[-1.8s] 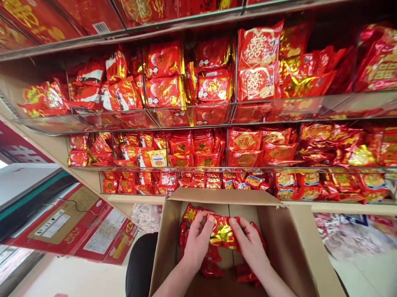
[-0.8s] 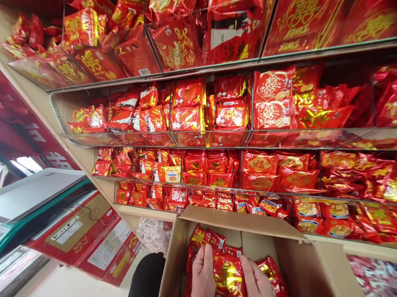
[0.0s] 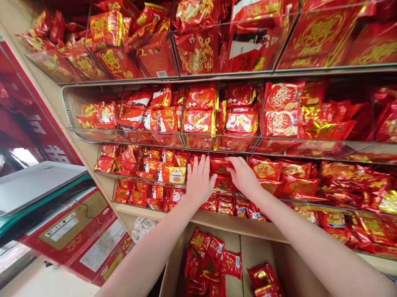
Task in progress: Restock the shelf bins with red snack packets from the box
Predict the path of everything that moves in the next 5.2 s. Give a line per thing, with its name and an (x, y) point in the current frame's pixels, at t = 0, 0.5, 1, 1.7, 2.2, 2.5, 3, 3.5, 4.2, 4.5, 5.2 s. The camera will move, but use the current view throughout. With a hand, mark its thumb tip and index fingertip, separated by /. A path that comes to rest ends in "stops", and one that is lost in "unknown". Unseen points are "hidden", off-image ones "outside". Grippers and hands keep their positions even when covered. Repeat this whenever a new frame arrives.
red and gold snack packet: (220, 166) (218, 165) (225, 166) (229, 167) (226, 167) stops
red and gold snack packet: (262, 276) (262, 276) (262, 276) (262, 276) (262, 276) (262, 276) (262, 276) (267, 292) (248, 287) (250, 286) (268, 275)
left hand: (214, 174)/(209, 157) (212, 170)/(215, 157) (224, 176)/(223, 158) (233, 178)/(232, 159) (235, 181)/(235, 162) (231, 185)/(235, 168) (220, 288)/(227, 269) outside/(214, 291) outside/(232, 273) outside/(235, 283) (223, 285)/(220, 277)
right hand: (231, 167)/(226, 160) (230, 166)/(226, 162) (235, 181)/(229, 181) (241, 206)/(236, 204) (245, 199)/(239, 197) (245, 230)/(237, 226) (249, 279)/(237, 264) outside/(256, 285) (244, 276)/(236, 277) (248, 277)/(236, 286) (267, 265)/(262, 269)

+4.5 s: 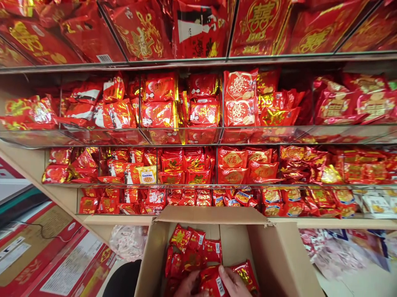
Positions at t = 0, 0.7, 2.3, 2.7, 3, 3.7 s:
red and gold snack packet: (213, 282) (233, 264) (209, 287) (211, 289) (212, 289) (208, 254)
left hand: (207, 296)/(213, 275) (202, 279)/(200, 272) (196, 263)/(195, 260) (199, 260)/(202, 267) (199, 260)/(202, 268) (197, 253)/(187, 241)
right hand: (223, 267)/(214, 277) (241, 251)/(238, 255) (225, 263)/(220, 272) (228, 262)/(224, 275) (228, 262)/(224, 276) (238, 259)/(230, 271)

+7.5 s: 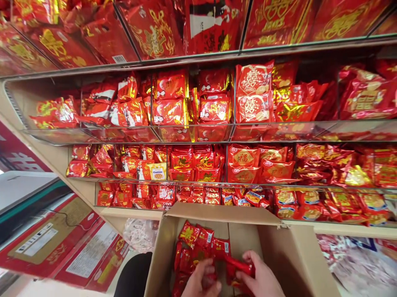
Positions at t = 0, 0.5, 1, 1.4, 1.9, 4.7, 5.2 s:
red and gold snack packet: (238, 268) (235, 258) (230, 267) (231, 267) (231, 266) (211, 155) hidden
left hand: (223, 282)/(217, 259) (221, 235)/(218, 252) (213, 241)/(213, 261) (227, 265)/(224, 253) (225, 260)/(206, 233) (215, 161)/(210, 147) unknown
right hand: (244, 272)/(243, 263) (247, 239)/(244, 252) (245, 246)/(241, 258) (245, 245)/(241, 254) (246, 241)/(238, 241) unknown

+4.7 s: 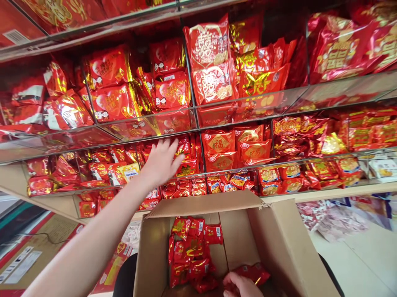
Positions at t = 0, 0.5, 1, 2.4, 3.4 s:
red and gold snack packet: (213, 234) (208, 244) (207, 252) (186, 286) (167, 295)

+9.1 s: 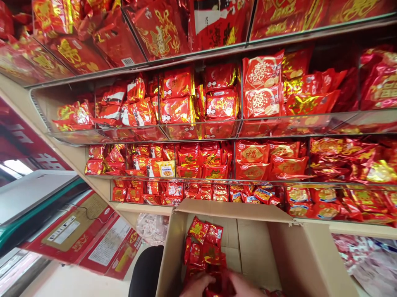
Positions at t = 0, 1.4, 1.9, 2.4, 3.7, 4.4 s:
red and gold snack packet: (220, 282) (236, 261) (233, 261) (238, 261) (214, 213) (218, 154)
left hand: outside/(219, 287) (212, 228)/(217, 237) (223, 248)/(221, 247) (230, 256)/(231, 246) (207, 203)/(207, 195) (215, 146)/(215, 138)
right hand: outside/(223, 287) (253, 250)/(252, 260) (248, 285)/(242, 265) (253, 247)/(251, 253) (254, 262)/(256, 278) (251, 266)/(256, 283)

